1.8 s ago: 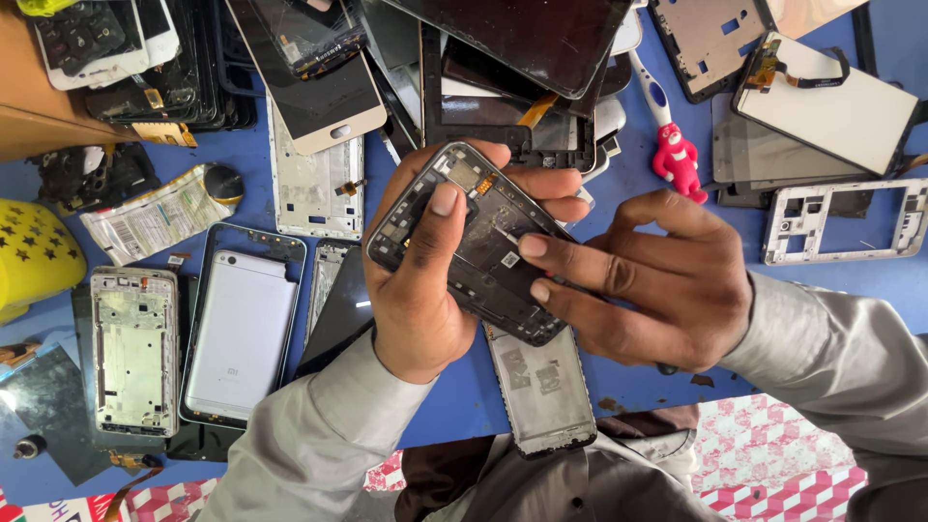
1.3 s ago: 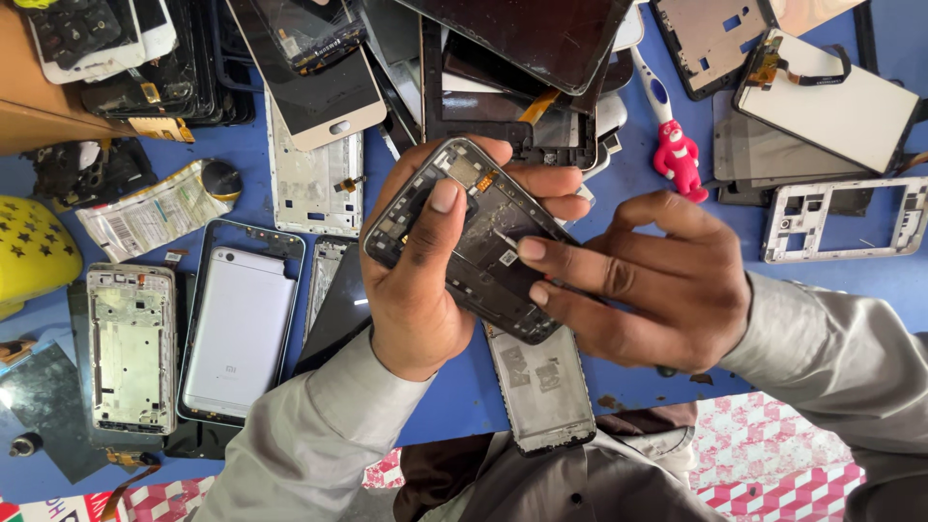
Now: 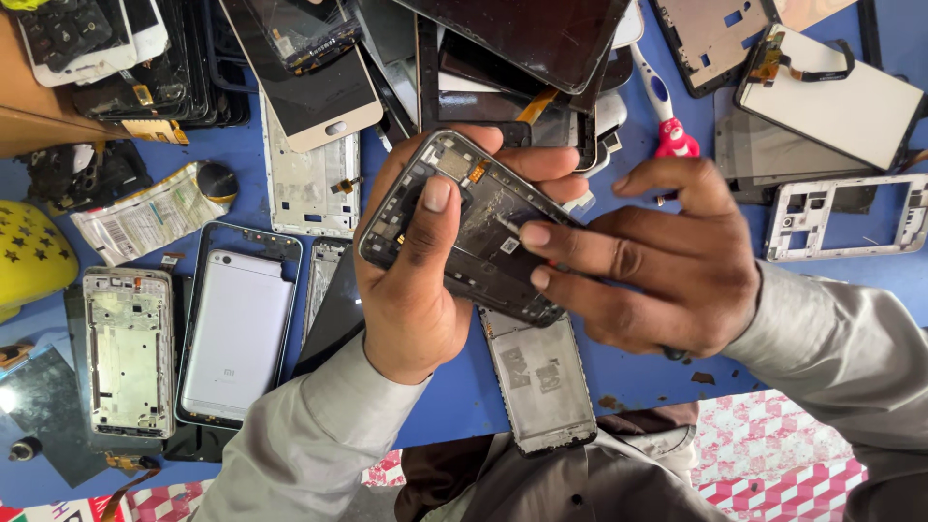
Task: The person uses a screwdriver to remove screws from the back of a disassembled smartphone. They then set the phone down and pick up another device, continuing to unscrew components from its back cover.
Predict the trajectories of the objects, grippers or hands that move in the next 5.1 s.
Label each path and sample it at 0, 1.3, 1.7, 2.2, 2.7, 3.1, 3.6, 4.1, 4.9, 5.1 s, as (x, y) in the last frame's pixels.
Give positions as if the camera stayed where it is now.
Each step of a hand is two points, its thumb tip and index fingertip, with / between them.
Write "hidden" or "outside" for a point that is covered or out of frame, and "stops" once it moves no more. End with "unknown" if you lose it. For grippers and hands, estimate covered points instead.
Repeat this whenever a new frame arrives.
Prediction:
black disassembled smartphone: (471, 229) (470, 229) (460, 227) (480, 226) (494, 234) (503, 243) stops
red and black screwdriver: (590, 287) (576, 296) (595, 266) (593, 272) (610, 267) (625, 275) (632, 291) stops
left hand: (430, 183)/(484, 156) (420, 185)/(478, 154) (420, 190)/(479, 159) (435, 194)/(492, 141) (445, 196)/(497, 137) (462, 199)/(509, 141) (471, 198)/(520, 150) (471, 192)/(519, 145) (471, 197)/(522, 149) (471, 194)/(521, 152)
right hand: (585, 273)/(562, 269) (560, 272)/(541, 277) (579, 263)/(550, 270) (582, 273)/(558, 271) (598, 270)/(572, 257) (588, 282)/(575, 270) (591, 264)/(606, 254) (587, 269)/(595, 263) (586, 267)/(606, 269) (591, 271)/(606, 270)

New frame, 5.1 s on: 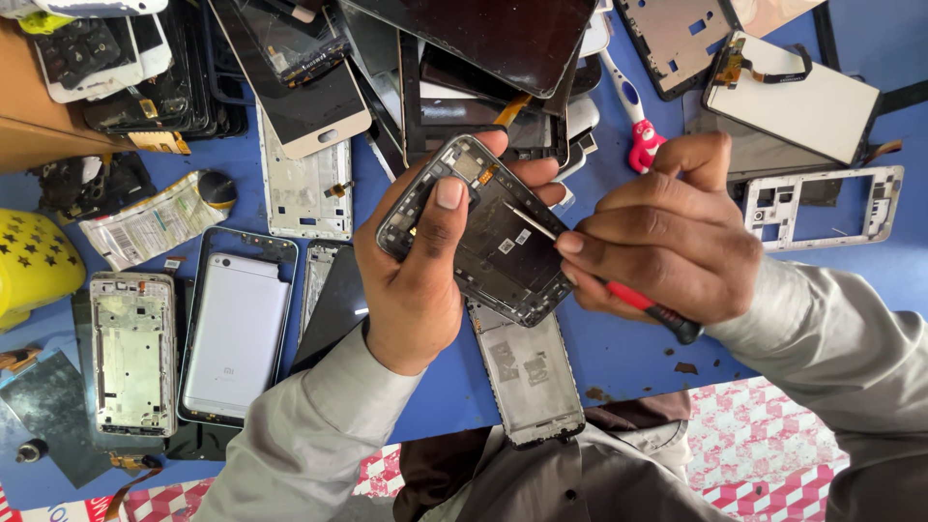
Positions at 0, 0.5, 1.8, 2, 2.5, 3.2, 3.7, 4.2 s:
red and black screwdriver: (600, 278) (602, 284) (597, 279) (586, 283) (587, 277) (580, 289) (579, 286) (591, 289)
left hand: (446, 182)/(495, 148) (446, 187)/(488, 144) (445, 185)/(485, 139) stops
right hand: (568, 258)/(579, 254) (562, 249)/(572, 252) (556, 252)/(563, 250) (553, 254)/(560, 251) (552, 257)/(558, 254) (544, 253)/(553, 258) (553, 260)/(559, 263) (557, 253)/(562, 257)

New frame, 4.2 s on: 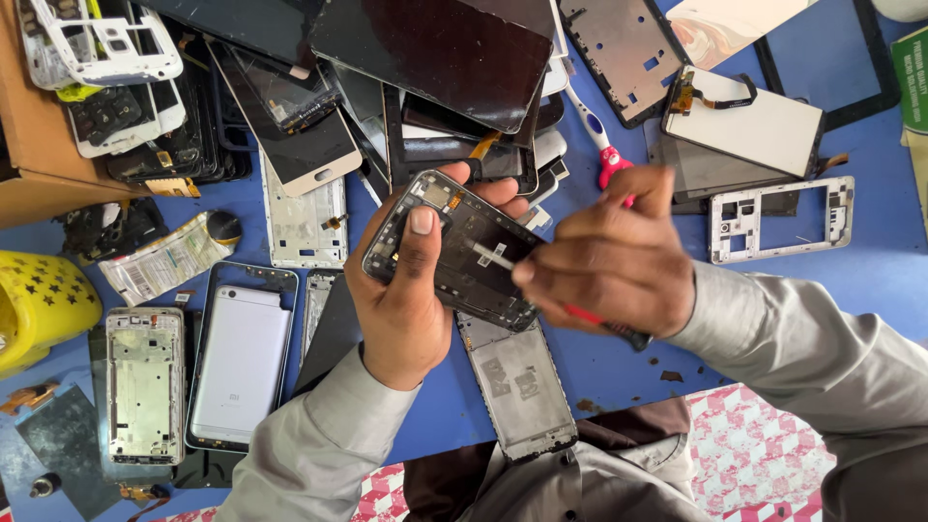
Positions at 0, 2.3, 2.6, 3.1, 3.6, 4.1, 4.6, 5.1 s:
black disassembled smartphone: (457, 251) (465, 206) (485, 231) (463, 249) stops
left hand: (420, 212)/(459, 167) (442, 178)/(445, 148) (453, 215)/(460, 156) (426, 223)/(467, 182) (425, 224)/(465, 184) (431, 223)/(471, 186) stops
right hand: (529, 270)/(530, 272) (605, 324)/(584, 287) (574, 290)/(567, 290) (549, 269)/(541, 270) (519, 275)/(530, 288) (537, 291)/(542, 278) (539, 289)/(537, 277) (535, 295)/(532, 280)

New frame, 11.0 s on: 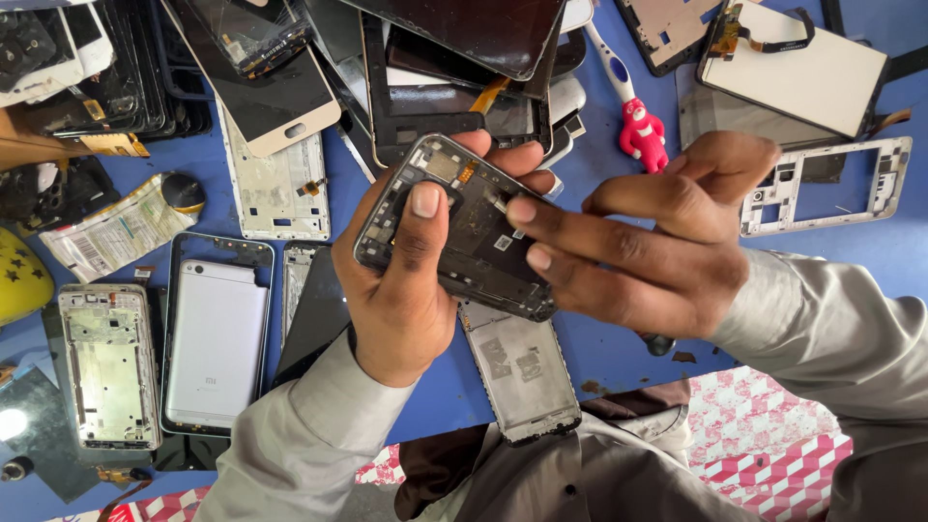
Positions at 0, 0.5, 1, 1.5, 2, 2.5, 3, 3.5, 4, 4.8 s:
black disassembled smartphone: (463, 228) (462, 227) (463, 229) (462, 232) (456, 231) (453, 229) (444, 233) (445, 240) (453, 237) (457, 238)
red and black screwdriver: (580, 274) (571, 281) (570, 287) (567, 293) (579, 280) (578, 275) (583, 279) (572, 285) (568, 289) (580, 282)
right hand: (546, 255)/(554, 251) (559, 265)/(559, 261) (545, 270)/(553, 270) (528, 276)/(540, 279) (553, 270)/(565, 277) (528, 269)/(540, 277) (538, 275)/(549, 283) (541, 278)/(547, 281) (536, 264)/(543, 271) (562, 261)/(561, 270)

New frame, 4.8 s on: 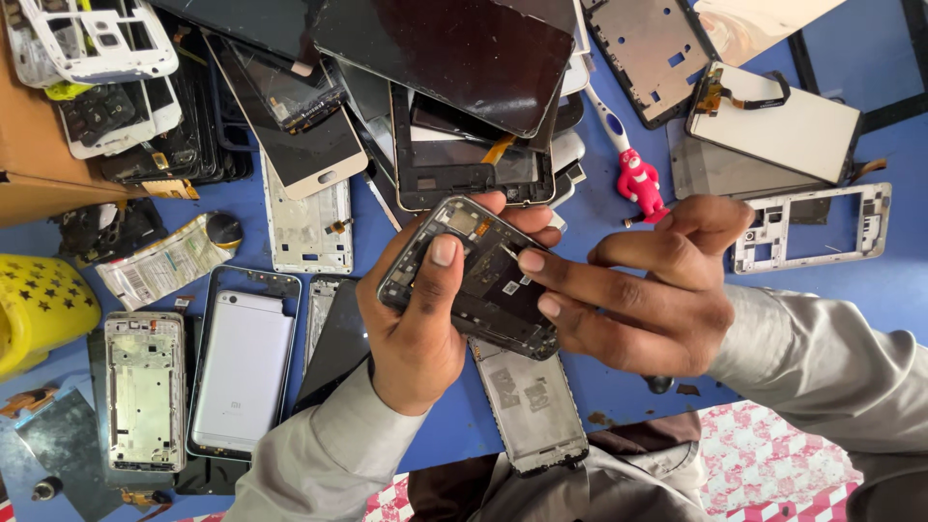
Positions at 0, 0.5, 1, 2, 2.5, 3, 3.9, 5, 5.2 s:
left hand: (439, 240)/(493, 204) (441, 240)/(495, 196) (439, 240)/(489, 197) (437, 238)/(487, 199) (436, 236)/(486, 201) (431, 237)/(482, 201) (428, 235)/(475, 201) (418, 238)/(471, 195) (419, 236)/(473, 197)
right hand: (567, 297)/(567, 305) (552, 298)/(565, 312) (550, 297)/(562, 310) (558, 286)/(554, 301) (555, 303)/(563, 303) (556, 298)/(553, 289) (554, 296)/(558, 281) (542, 298)/(543, 301) (542, 300)/(546, 295)

